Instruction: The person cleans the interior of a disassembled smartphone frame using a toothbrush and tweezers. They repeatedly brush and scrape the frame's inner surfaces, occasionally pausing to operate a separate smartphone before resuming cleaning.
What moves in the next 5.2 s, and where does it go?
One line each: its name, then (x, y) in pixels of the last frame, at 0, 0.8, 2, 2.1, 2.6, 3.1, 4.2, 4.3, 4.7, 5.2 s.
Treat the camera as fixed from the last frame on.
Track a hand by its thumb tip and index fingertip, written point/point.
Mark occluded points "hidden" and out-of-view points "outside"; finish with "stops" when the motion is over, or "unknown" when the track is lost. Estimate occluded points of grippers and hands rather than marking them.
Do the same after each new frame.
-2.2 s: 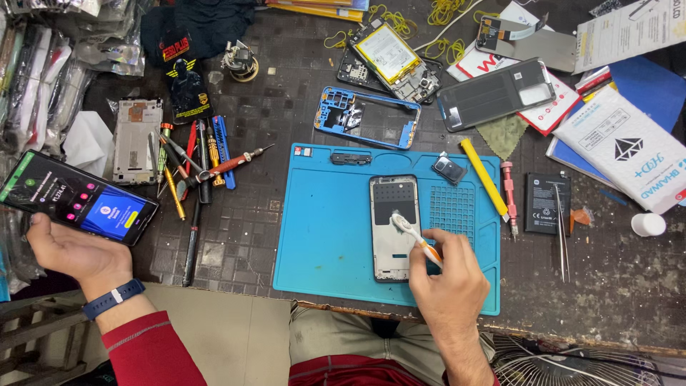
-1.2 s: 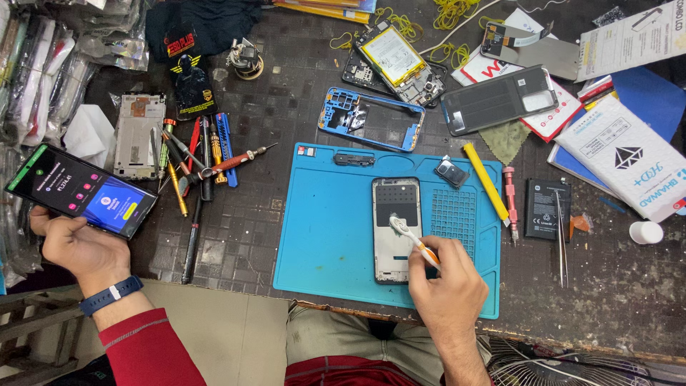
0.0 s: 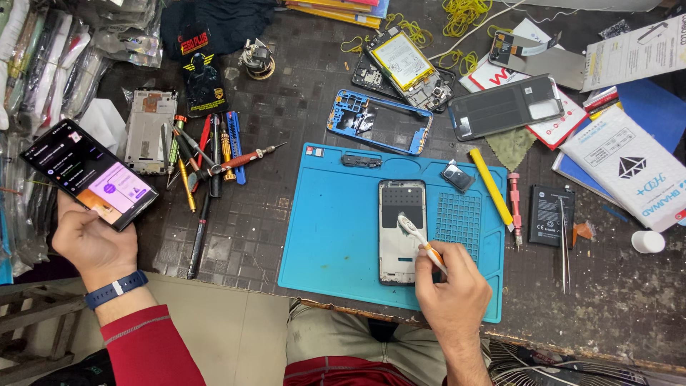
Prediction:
black smartphone: (89, 175) (73, 183) (78, 175) (78, 175) (90, 176) (91, 175) (84, 178) stops
left hand: (89, 208)/(77, 163) (106, 193)/(72, 176) (106, 187)/(61, 170) (103, 187)/(62, 170) (102, 183)/(73, 167) (126, 193)/(69, 166) (119, 188)/(66, 169) (121, 189)/(65, 169) (129, 191)/(64, 167) (77, 203)/(63, 164)

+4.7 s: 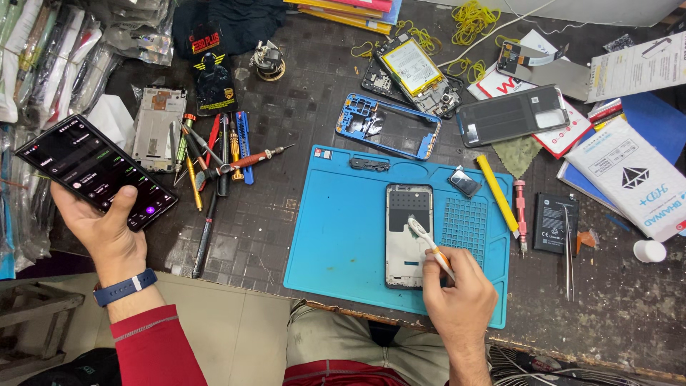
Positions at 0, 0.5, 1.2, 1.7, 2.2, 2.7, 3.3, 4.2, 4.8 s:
black smartphone: (96, 173) (98, 172) (98, 170) (100, 173) (94, 174) (79, 176) (91, 169) (119, 129) (121, 130)
left hand: (139, 188)/(75, 162) (90, 197)/(76, 158) (47, 205)/(69, 150) (71, 203)/(78, 155) (94, 190)/(80, 161) (104, 185)/(59, 167) (87, 168)/(82, 153) (60, 102)/(96, 110) (66, 97)/(92, 120)

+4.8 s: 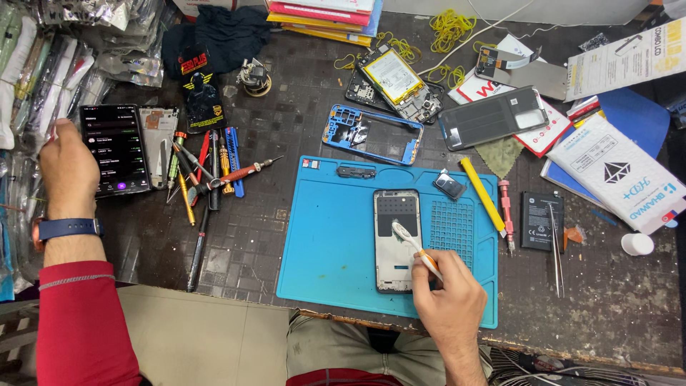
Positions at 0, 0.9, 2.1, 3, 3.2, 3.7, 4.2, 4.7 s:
black smartphone: (115, 150) (127, 148) (130, 149) (103, 139) (111, 139) (115, 138) (138, 139) (138, 139)
white and orange toothbrush: (426, 256) (425, 256) (426, 258) (432, 258) (436, 257) (440, 257) (443, 262) (428, 256)
left hand: (60, 121)/(86, 141) (109, 171)/(87, 145) (155, 159)/(103, 150) (124, 159)/(79, 139) (130, 154)/(81, 139) (127, 154)/(83, 139) (346, 237)/(326, 207) (374, 244)/(351, 212)
right hand: (420, 257)/(422, 258) (421, 256)/(423, 257) (421, 260)/(423, 259) (427, 260)/(429, 259) (431, 258)/(432, 258) (433, 258)/(434, 258) (415, 264)/(442, 255) (382, 278)/(442, 244)

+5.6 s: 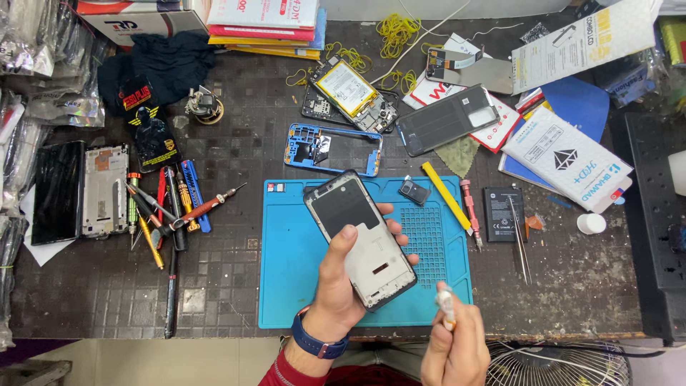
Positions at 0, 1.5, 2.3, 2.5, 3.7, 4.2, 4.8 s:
white and orange toothbrush: (450, 320) (426, 328) (469, 298) (469, 292) (565, 254) (579, 252) (579, 252)
black and silver phone frame: (360, 239) (383, 239) (392, 278) (394, 283) (364, 261) stops
metal tweezers: (520, 239) (520, 239) (520, 239) (520, 239) (520, 239) (518, 238) (470, 278)
left hand: (348, 226)/(388, 209) (374, 282)/(385, 210) (363, 235)/(420, 253) (372, 240)/(418, 261) (359, 242)/(368, 250) (359, 244)/(359, 256) (372, 250)/(363, 239)
right hand: (440, 316)/(447, 286) (419, 329)/(421, 295) (463, 306)/(442, 283) (463, 303)/(447, 273) (559, 260)/(566, 240) (516, 254)/(528, 240) (454, 294)/(460, 282)

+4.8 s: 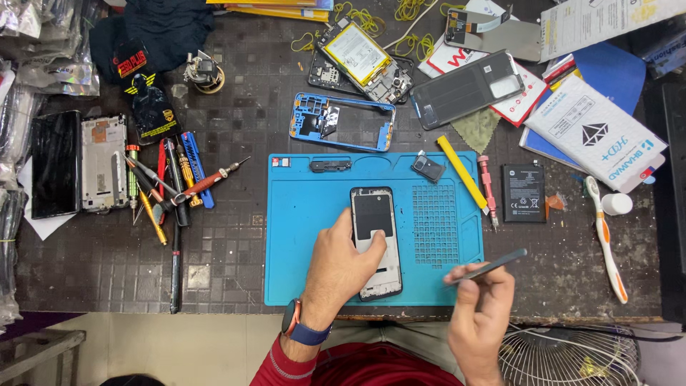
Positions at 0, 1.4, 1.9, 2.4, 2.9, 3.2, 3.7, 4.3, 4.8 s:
metal tweezers: (486, 268) (431, 295) (438, 284) (430, 269) (421, 221) (426, 251) (422, 190) (420, 239) (421, 233)
right hand: (464, 280)/(472, 269) (413, 277)/(421, 274) (425, 279)/(427, 271) (418, 268)/(423, 253) (408, 221)/(415, 208) (415, 256)/(419, 239) (409, 191)/(415, 177) (418, 254)/(416, 236) (413, 247)/(415, 231)

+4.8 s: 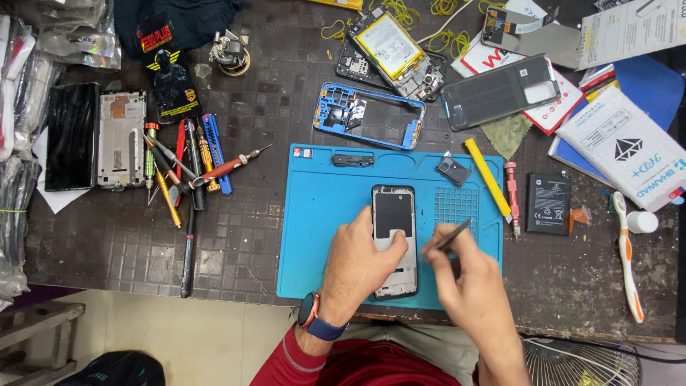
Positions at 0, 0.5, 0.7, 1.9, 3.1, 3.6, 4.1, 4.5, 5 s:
black and silver phone frame: (394, 241) (396, 244) (395, 244) (393, 243) (424, 286) (417, 245) stops
metal tweezers: (447, 238) (449, 187) (445, 253) (452, 238) (478, 219) (517, 248) (508, 261) (510, 259) (513, 258)
left hand: (402, 233)/(389, 223) (403, 236)/(391, 225) (403, 234)/(390, 222) (401, 234)/(389, 223) (417, 292)/(419, 259) (408, 238)/(415, 217) (423, 233)/(406, 218) (413, 230)/(407, 218) (408, 229)/(407, 217)
right hand: (434, 250)/(437, 234) (432, 192)/(439, 182) (434, 263)/(435, 245) (435, 248)/(439, 235) (455, 239)/(459, 223) (491, 249)/(496, 242) (479, 260)/(485, 254) (478, 259)/(486, 253) (485, 254)/(495, 250)

